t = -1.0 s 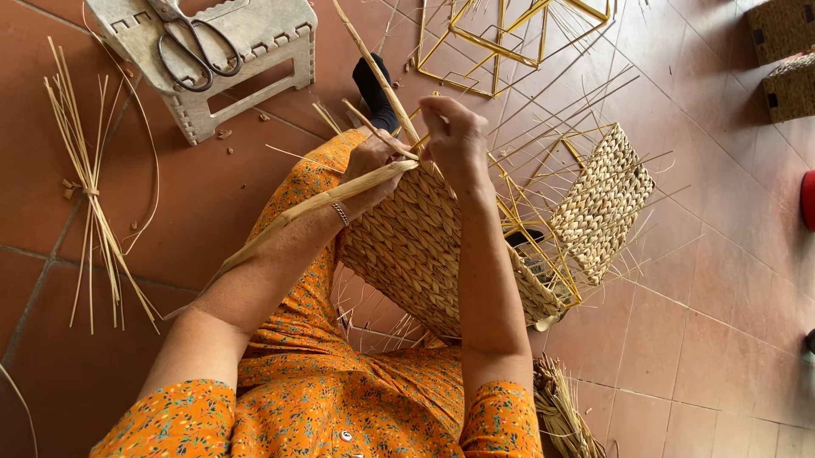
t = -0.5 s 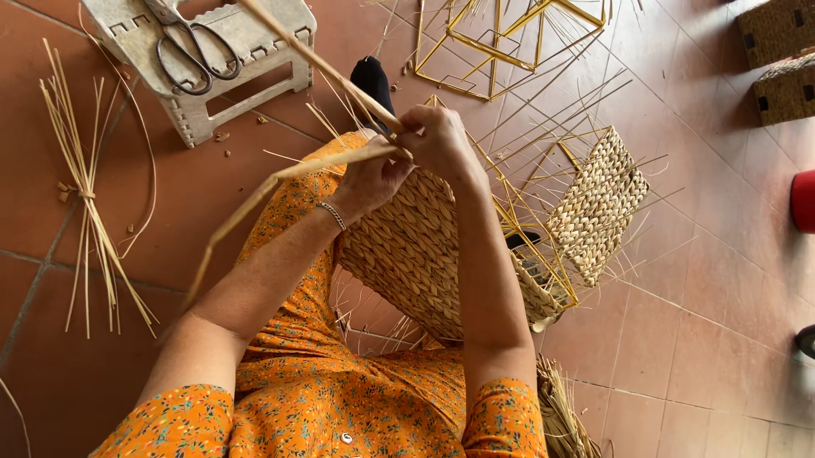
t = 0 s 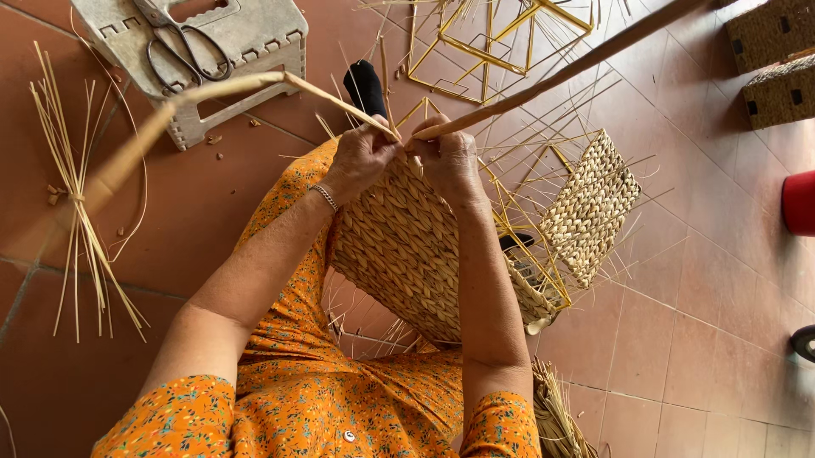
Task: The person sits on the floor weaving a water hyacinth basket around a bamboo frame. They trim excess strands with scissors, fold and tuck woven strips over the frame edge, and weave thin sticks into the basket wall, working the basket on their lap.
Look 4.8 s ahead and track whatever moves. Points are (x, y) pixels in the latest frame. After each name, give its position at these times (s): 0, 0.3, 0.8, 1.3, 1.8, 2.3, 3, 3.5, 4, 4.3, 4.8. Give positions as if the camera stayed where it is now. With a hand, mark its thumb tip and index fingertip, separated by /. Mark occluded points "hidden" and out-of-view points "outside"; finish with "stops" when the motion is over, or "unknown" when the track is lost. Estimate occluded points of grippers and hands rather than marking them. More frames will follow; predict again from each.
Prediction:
partly woven basket with yellow frame: (430, 244) (430, 243) (433, 240) (432, 241) (431, 245) (428, 250) (429, 250) (429, 249) (434, 254) (440, 253) (447, 252)
long water hyacinth strand: (223, 87) (346, 53) (371, 65) (385, 60) (323, 68) (320, 79) (317, 76) (315, 75) (316, 84) (356, 93) (410, 93)
tapered water hyacinth strand: (567, 71) (396, 80) (426, 83) (410, 107) (405, 104) (527, 139) (535, 142) (497, 165) (457, 189) (457, 271) (425, 272)
left hand: (401, 145)/(396, 140) (403, 136)/(398, 128) (409, 151)/(414, 149) (419, 142)/(420, 140) (403, 134)/(404, 134) (398, 142)/(402, 142) (398, 139)/(401, 136) (399, 141)/(402, 137) (404, 155)/(401, 140) (423, 182)/(405, 148) (414, 169)/(414, 130)
right hand: (412, 141)/(415, 135) (414, 137)/(417, 126) (434, 153)/(433, 154) (429, 168)/(428, 148) (417, 165)/(420, 162) (419, 162)/(418, 160) (413, 158)/(404, 157) (397, 163)/(393, 156) (395, 185)/(391, 176) (413, 254)/(413, 248) (412, 243)/(417, 244)

